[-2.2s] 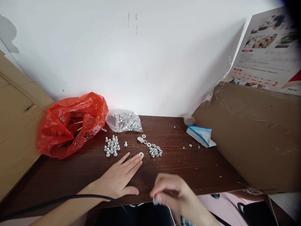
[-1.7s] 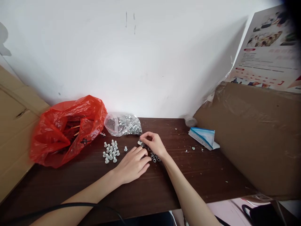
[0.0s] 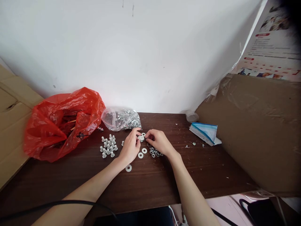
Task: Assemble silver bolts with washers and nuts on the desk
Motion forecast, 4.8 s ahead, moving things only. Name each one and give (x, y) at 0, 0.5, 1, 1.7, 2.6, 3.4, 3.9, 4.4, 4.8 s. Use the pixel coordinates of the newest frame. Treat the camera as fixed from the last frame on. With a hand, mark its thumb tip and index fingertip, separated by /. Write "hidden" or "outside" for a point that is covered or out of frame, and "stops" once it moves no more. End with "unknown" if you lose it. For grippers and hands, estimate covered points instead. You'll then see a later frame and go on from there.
left hand: (138, 141)/(141, 130) (139, 140)/(141, 130) (139, 141)/(141, 130) (140, 141)/(142, 132) (140, 141)/(145, 137) (139, 142)/(143, 132) (139, 142)/(143, 131) (142, 141)/(144, 133) (142, 141)/(144, 136)
right hand: (148, 139)/(146, 139) (144, 136)/(143, 135) (143, 138)/(141, 138) (146, 138)/(143, 140) (148, 141)/(147, 140) (142, 136)/(140, 135) (141, 138)/(140, 137) (143, 136)/(141, 136) (143, 136)/(141, 137)

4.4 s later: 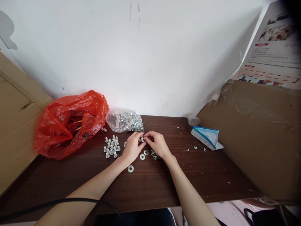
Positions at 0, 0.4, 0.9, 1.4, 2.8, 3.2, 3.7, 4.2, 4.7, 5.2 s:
right hand: (145, 137)/(143, 137) (146, 138)/(144, 138) (146, 138)/(144, 139) (147, 136)/(145, 134) (149, 140)/(145, 140) (147, 140)/(144, 138) (149, 138)/(147, 139) (146, 154)/(145, 152) (143, 161)/(141, 157) (141, 165)/(142, 162)

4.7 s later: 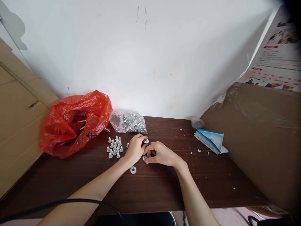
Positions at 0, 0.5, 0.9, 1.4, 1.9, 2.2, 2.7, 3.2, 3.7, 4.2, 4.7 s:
silver flat washer: (145, 158) (145, 162) (141, 175) (144, 170) (144, 168) (146, 169) hidden hidden hidden hidden hidden
silver flat washer: (134, 170) (134, 170) (133, 171) (143, 169) (144, 168) (145, 169) hidden hidden hidden hidden hidden
right hand: (146, 162)/(144, 158) (144, 166)/(145, 163) (140, 178)/(132, 174) (147, 174)/(140, 169) (146, 172)/(143, 168) (147, 174)/(146, 169) (147, 146)/(151, 143) (146, 138)/(148, 138) (146, 139)/(147, 139) (151, 139)/(148, 138) (153, 138)/(150, 139)

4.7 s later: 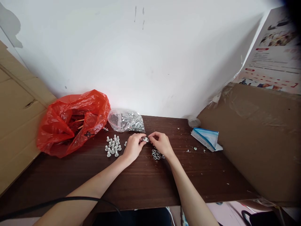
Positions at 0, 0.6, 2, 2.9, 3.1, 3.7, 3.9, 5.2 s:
right hand: (151, 137)/(148, 138) (150, 138)/(148, 137) (148, 136)/(146, 138) (146, 138)/(146, 139) (146, 138)/(146, 138) (144, 139)/(143, 139) (144, 139)/(143, 139) (149, 133)/(148, 133)

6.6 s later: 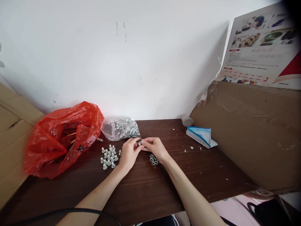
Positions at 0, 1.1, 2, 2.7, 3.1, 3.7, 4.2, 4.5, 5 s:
left hand: (142, 145)/(142, 139) (139, 145)/(142, 137) (140, 147)/(143, 142) (139, 148)/(141, 145) (139, 147)/(142, 145) (139, 147)/(143, 144) (139, 147)/(141, 140) (139, 148)/(140, 136) (138, 148)/(141, 137)
right hand: (141, 141)/(139, 142) (141, 141)/(138, 142) (141, 143)/(143, 141) (147, 143)/(145, 138) (145, 141)/(142, 141) (146, 141)/(142, 139) (144, 143)/(140, 142) (143, 143)/(139, 143) (143, 148)/(139, 143)

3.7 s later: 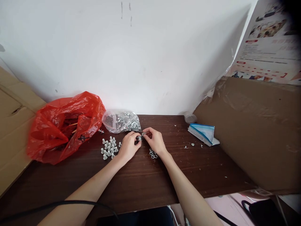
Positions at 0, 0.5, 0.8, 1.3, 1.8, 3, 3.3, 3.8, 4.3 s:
stack of silver washers: (140, 138) (138, 138) (139, 138) (139, 138) (139, 138) (139, 134) (140, 136) (141, 136) (135, 143)
left hand: (139, 141)/(142, 137) (138, 140)/(141, 133) (138, 141)/(140, 130) (137, 141)/(141, 131) (133, 139)/(140, 130) (139, 134)/(139, 128) (138, 139)/(141, 131) (138, 139)/(141, 131) (130, 129)/(141, 136)
right hand: (145, 135)/(142, 132) (143, 136)/(140, 136) (143, 137)/(139, 136) (142, 142)/(139, 136) (142, 141)/(139, 136) (143, 137)/(140, 134) (143, 138)/(140, 136) (143, 137)/(140, 135) (137, 144)/(133, 142)

